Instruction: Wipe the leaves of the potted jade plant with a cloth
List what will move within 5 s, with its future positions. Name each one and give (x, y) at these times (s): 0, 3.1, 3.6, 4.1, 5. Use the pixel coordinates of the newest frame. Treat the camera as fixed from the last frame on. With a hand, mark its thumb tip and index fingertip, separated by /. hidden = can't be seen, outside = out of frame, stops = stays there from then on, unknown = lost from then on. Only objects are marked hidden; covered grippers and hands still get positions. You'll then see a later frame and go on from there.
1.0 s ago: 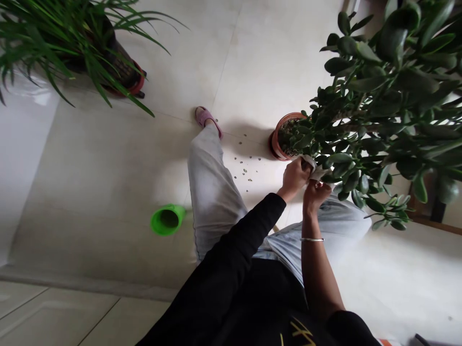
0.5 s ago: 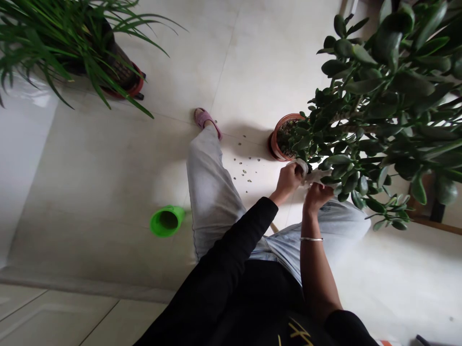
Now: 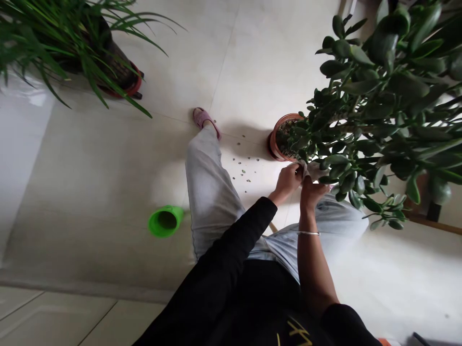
white cloth: (313, 171) (310, 164) (306, 162) (308, 172) (294, 177)
left hand: (300, 170)/(305, 174) (301, 164)/(305, 166) (300, 163)/(303, 166) (294, 162)/(296, 165) (290, 165)/(294, 162)

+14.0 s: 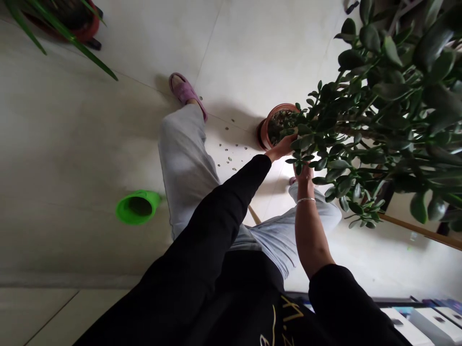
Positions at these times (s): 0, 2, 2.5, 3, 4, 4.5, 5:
white cloth: hidden hidden (288, 159) (268, 186) (370, 210) (371, 208) (354, 209)

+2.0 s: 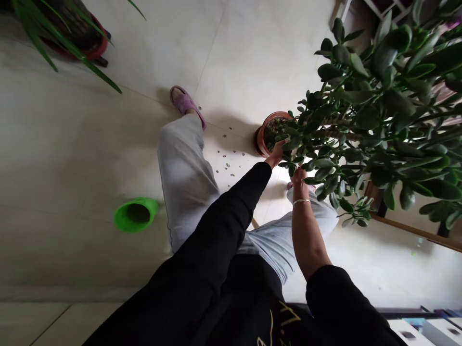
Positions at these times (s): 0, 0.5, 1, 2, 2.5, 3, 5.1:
white cloth: hidden (283, 163) (264, 189) (353, 204) (352, 201) (338, 203) (390, 216)

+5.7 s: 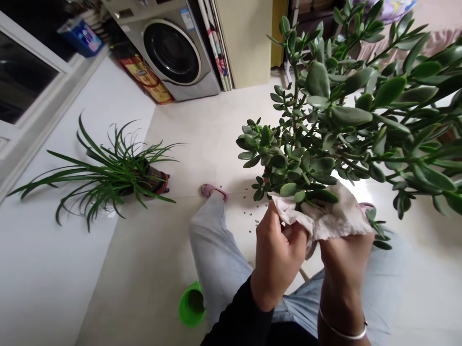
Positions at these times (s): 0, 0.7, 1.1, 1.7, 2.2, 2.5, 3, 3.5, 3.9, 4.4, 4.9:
white cloth: (326, 217) (318, 218) (324, 219) (323, 221) (329, 224) (331, 227) (336, 256) (348, 213) (342, 205) (342, 206) (348, 211)
left hand: (299, 220)/(295, 202) (293, 213)/(292, 207) (294, 219)/(292, 212) (290, 217)/(292, 215) (283, 225)/(289, 223) (279, 225)/(282, 226) (246, 236)/(239, 221) (298, 210)/(301, 195) (297, 207)/(306, 210) (291, 204)/(298, 210) (289, 204)/(293, 213)
right hand: (307, 210)/(318, 196) (312, 222)/(316, 199) (325, 238)/(320, 215) (320, 228)/(322, 221) (325, 230)/(327, 223) (325, 233)/(333, 226) unknown

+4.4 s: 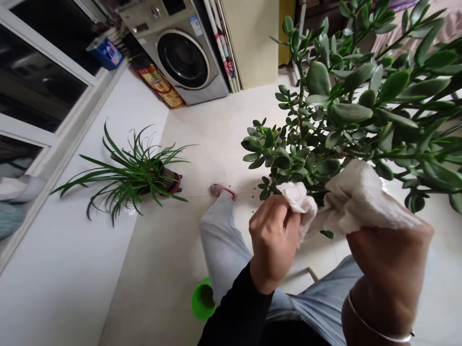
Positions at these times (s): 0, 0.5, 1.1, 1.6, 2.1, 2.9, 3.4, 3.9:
white cloth: (345, 204) (351, 209) (356, 263) (333, 209) (330, 207) (324, 202) (325, 204) (329, 203)
left hand: (293, 201)/(300, 207) (291, 201)/(295, 210) (266, 209)/(256, 201) (289, 199)/(292, 181) (292, 201)/(302, 203) (280, 204)/(300, 203) (290, 201)/(302, 197) (296, 198)/(302, 200)

